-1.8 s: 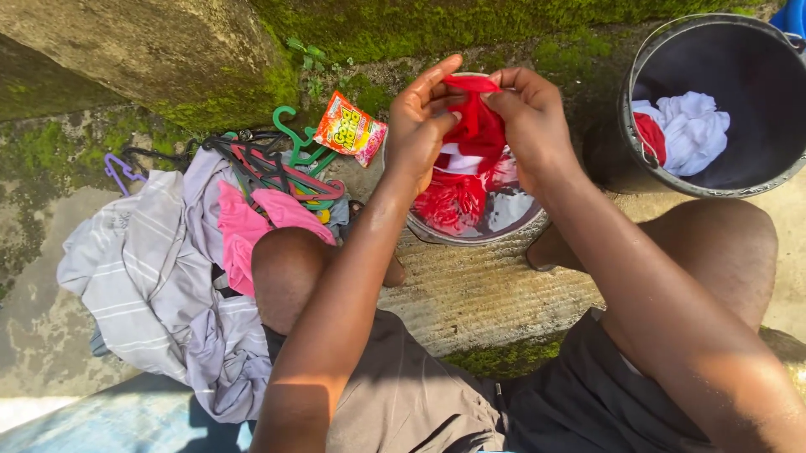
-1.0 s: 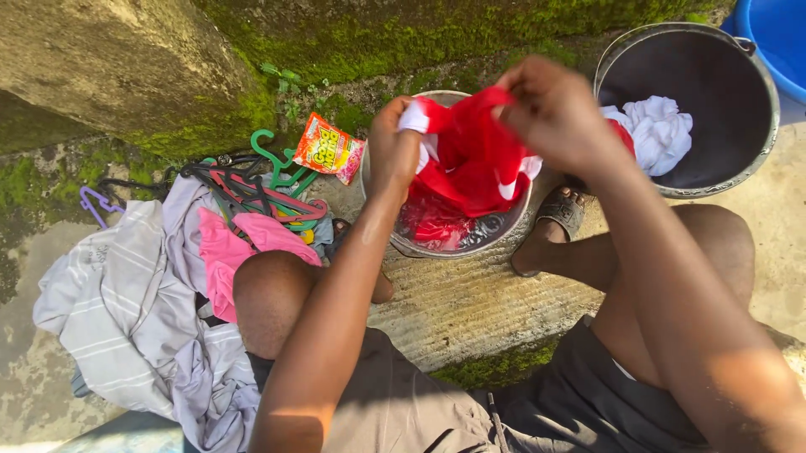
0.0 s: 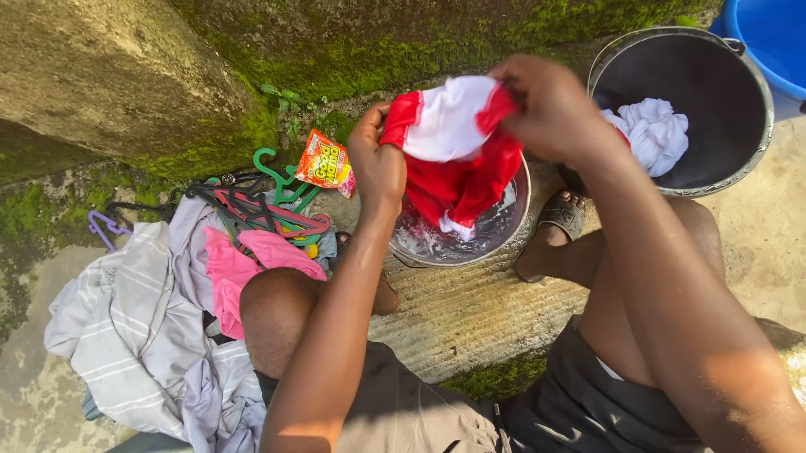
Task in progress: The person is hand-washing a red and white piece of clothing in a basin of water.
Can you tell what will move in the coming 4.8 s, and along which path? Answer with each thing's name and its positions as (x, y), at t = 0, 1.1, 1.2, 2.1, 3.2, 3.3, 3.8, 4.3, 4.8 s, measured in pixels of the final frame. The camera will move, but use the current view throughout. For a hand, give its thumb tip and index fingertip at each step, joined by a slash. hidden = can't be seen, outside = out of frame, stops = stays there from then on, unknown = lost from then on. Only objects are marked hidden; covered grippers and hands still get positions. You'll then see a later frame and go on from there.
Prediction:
red and white garment: (453, 151) (472, 156) (464, 172) (485, 131) (439, 178) (439, 187) (444, 177) (435, 191) (435, 183)
left hand: (403, 122)/(411, 109) (406, 149)/(415, 146) (424, 139)/(430, 130) (423, 157)/(421, 137) (434, 209)/(435, 194) (446, 194)/(441, 185) (431, 161)/(432, 173) (416, 165)/(444, 176) (430, 147)/(436, 175)
right hand: (501, 108)/(493, 92) (537, 79)/(514, 63) (492, 156)/(479, 107) (542, 33)/(530, 35) (466, 213)/(463, 202) (461, 186)/(462, 183) (434, 178)/(431, 213) (444, 156)/(438, 157) (457, 136)/(428, 158)

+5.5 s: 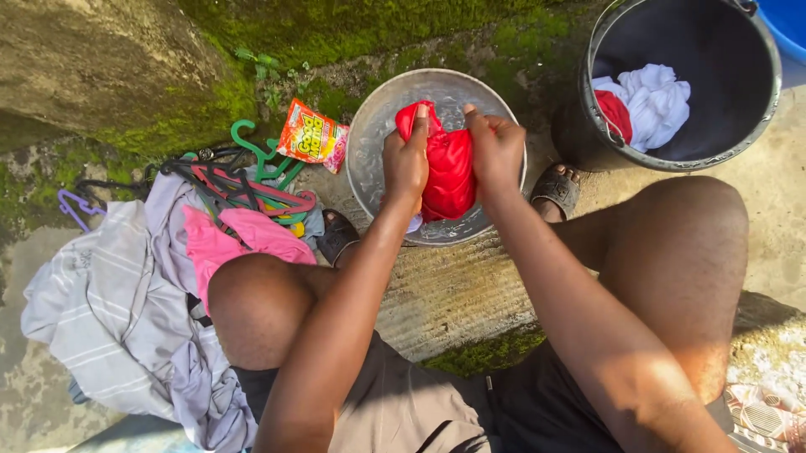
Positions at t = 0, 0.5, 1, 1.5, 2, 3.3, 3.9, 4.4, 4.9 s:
red and white garment: (443, 164) (438, 139) (422, 120) (429, 128) (471, 120) (444, 125) (444, 147) (440, 145) (433, 154)
left hand: (422, 110)/(433, 138) (384, 81)/(377, 112) (395, 74)/(408, 65) (417, 90)/(421, 74) (436, 123)/(437, 104) (386, 121)/(393, 101) (421, 187)/(417, 166) (401, 112)/(432, 133) (401, 114)/(421, 121)
right hand: (469, 108)/(471, 138) (480, 72)/(506, 104) (445, 129)/(461, 99) (432, 88)/(432, 72) (516, 60)/(510, 52) (515, 38)/(492, 53) (450, 176)/(451, 173) (465, 91)/(445, 105) (461, 110)/(429, 125)

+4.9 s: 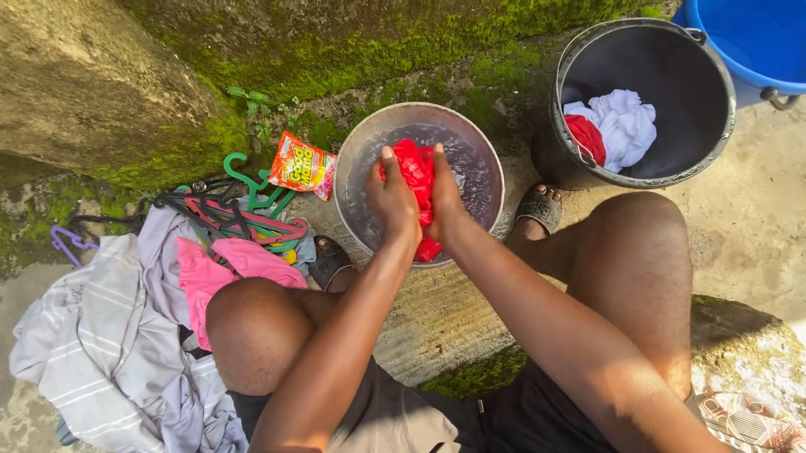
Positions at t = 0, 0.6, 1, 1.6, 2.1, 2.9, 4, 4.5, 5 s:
red and white garment: (417, 186) (412, 191) (411, 197) (412, 211) (413, 201) (405, 176) (442, 174) (421, 187) (449, 158)
left hand: (385, 151)/(404, 156) (395, 145)/(398, 168) (396, 141)/(407, 170) (390, 133)/(407, 155) (371, 108)/(372, 125) (363, 99)/(351, 111) (412, 140)/(411, 128) (405, 139)/(403, 130) (423, 188)/(418, 166)
right hand: (441, 145)/(412, 160) (377, 193)/(400, 213) (429, 124)/(391, 157) (413, 145)/(417, 189) (455, 66)/(468, 112) (444, 88)/(444, 107) (483, 59)/(491, 74) (456, 132)/(452, 116) (482, 70)/(465, 59)

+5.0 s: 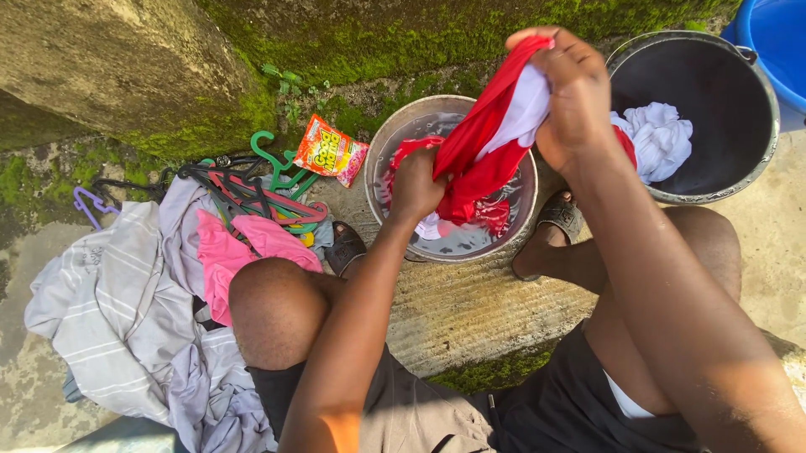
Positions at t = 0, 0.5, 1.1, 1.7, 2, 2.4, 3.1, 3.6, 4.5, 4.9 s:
red and white garment: (485, 145) (454, 179) (439, 176) (446, 180) (437, 176) (437, 182) (461, 188) (454, 189) (422, 154) (444, 152)
left hand: (452, 174)/(449, 151) (416, 165)/(415, 140) (437, 213)/(438, 206) (438, 143)/(445, 157) (454, 144)/(459, 160) (421, 139)/(440, 159) (428, 134)/(456, 162) (436, 120)/(447, 138) (404, 72)/(399, 58) (433, 110)/(412, 72)
right hand: (535, 55)/(520, 42) (475, 154)/(463, 133) (458, 205)/(463, 196) (432, 174)/(449, 203) (466, 138)/(452, 153) (442, 138)/(437, 152) (467, 122)/(467, 125) (474, 124)/(475, 145) (455, 173)/(462, 174) (483, 91)/(493, 100)

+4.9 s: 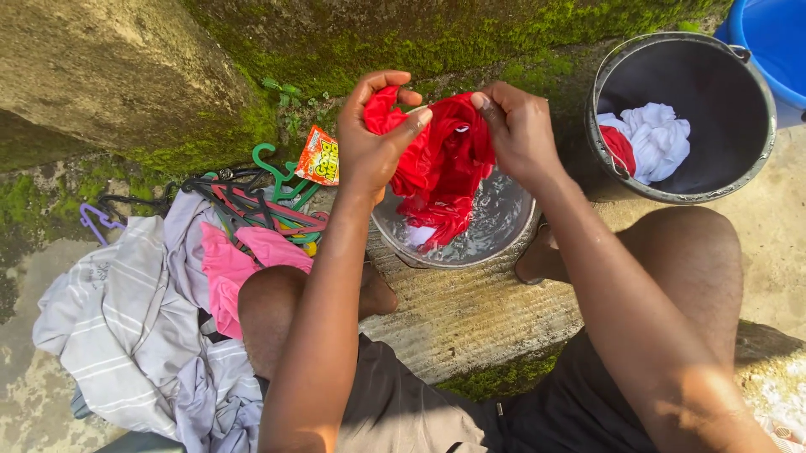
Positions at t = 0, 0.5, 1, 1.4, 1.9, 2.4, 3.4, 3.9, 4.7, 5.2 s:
red and white garment: (438, 157) (445, 131) (432, 132) (458, 181) (462, 192) (445, 151) (466, 202) (461, 188) (441, 161) (473, 184)
left hand: (426, 116)/(404, 80) (458, 107)/(442, 78) (414, 109)/(402, 86) (443, 196)/(425, 176) (446, 224)/(417, 187) (486, 195)/(427, 98) (497, 196)/(488, 176) (452, 184)/(470, 166) (454, 158)/(454, 131) (519, 193)/(509, 194)
right hand: (475, 96)/(485, 105) (510, 120)/(511, 41) (467, 156)/(474, 137) (461, 209)/(467, 167) (470, 216)/(465, 198) (449, 153)/(455, 123) (472, 150)/(459, 141) (461, 217)/(462, 203) (503, 213)/(438, 202) (485, 149)/(447, 149)

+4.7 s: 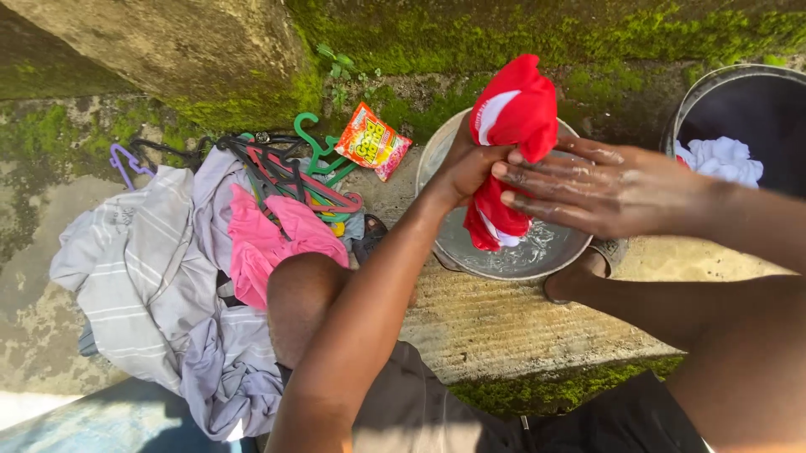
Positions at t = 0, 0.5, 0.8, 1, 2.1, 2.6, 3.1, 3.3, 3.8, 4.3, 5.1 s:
red and white garment: (506, 151) (541, 180) (527, 177) (524, 183) (509, 169) (556, 168) (537, 192) (535, 200) (537, 133) (483, 121) (462, 138)
left hand: (522, 149)/(526, 120) (592, 198)/(575, 197) (542, 183)/(549, 139) (524, 186)/(547, 165) (521, 173)/(505, 133) (574, 197)/(542, 170) (524, 172)/(549, 156) (543, 167)/(558, 154) (530, 105)/(522, 96) (492, 84)/(489, 79) (537, 164)/(528, 132)
right hand: (573, 216)/(509, 194) (564, 144)/(523, 138) (589, 167)/(588, 150) (535, 219)/(543, 202) (550, 238)/(499, 189) (575, 146)/(568, 135) (520, 217)/(528, 201) (509, 213)/(520, 203) (720, 106)/(606, 117) (527, 111)/(547, 72) (550, 85)/(544, 110)

